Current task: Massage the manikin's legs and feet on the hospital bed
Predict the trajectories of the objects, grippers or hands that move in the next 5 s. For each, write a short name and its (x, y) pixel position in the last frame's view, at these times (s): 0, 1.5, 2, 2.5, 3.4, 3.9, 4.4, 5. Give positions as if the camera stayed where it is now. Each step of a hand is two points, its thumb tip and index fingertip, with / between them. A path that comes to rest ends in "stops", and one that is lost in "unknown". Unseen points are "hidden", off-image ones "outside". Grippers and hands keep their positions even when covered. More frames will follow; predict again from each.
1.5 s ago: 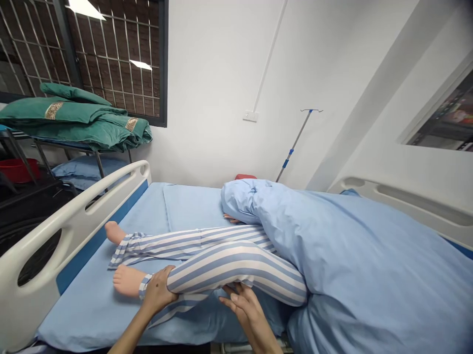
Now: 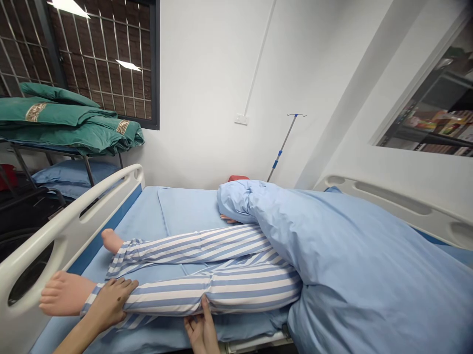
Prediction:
manikin's left leg in striped pajamas: (188, 294) (195, 284) (192, 300) (195, 299) stops
left hand: (118, 308)/(138, 286) (123, 288)/(142, 271) (120, 315)/(141, 291) (133, 298)/(141, 286) (125, 291)/(129, 287) (118, 291)/(113, 294) unknown

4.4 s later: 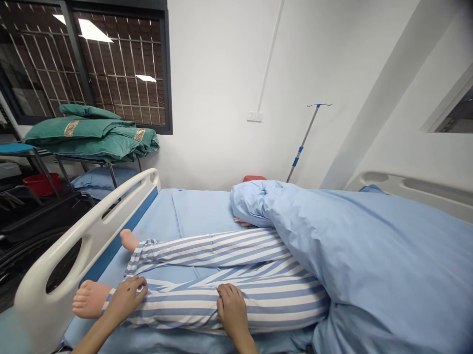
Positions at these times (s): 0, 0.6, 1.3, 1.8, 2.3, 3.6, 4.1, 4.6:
right hand: (224, 298)/(216, 291) (229, 299)/(220, 292) (202, 295)/(195, 287) (166, 292)/(165, 293) (165, 294)/(165, 295) (153, 274)/(154, 263) (127, 255)/(138, 236) (128, 261)/(140, 247)

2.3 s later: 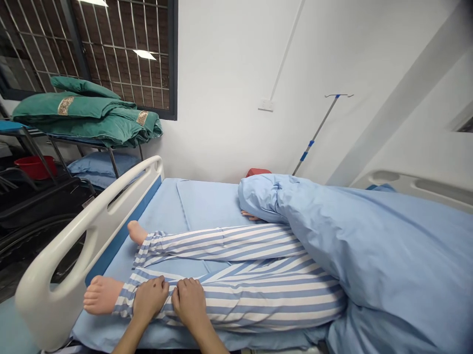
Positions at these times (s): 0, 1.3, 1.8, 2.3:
right hand: (178, 290)/(177, 292) (165, 270)/(165, 258) (134, 248)/(145, 228) (137, 255)/(148, 240)

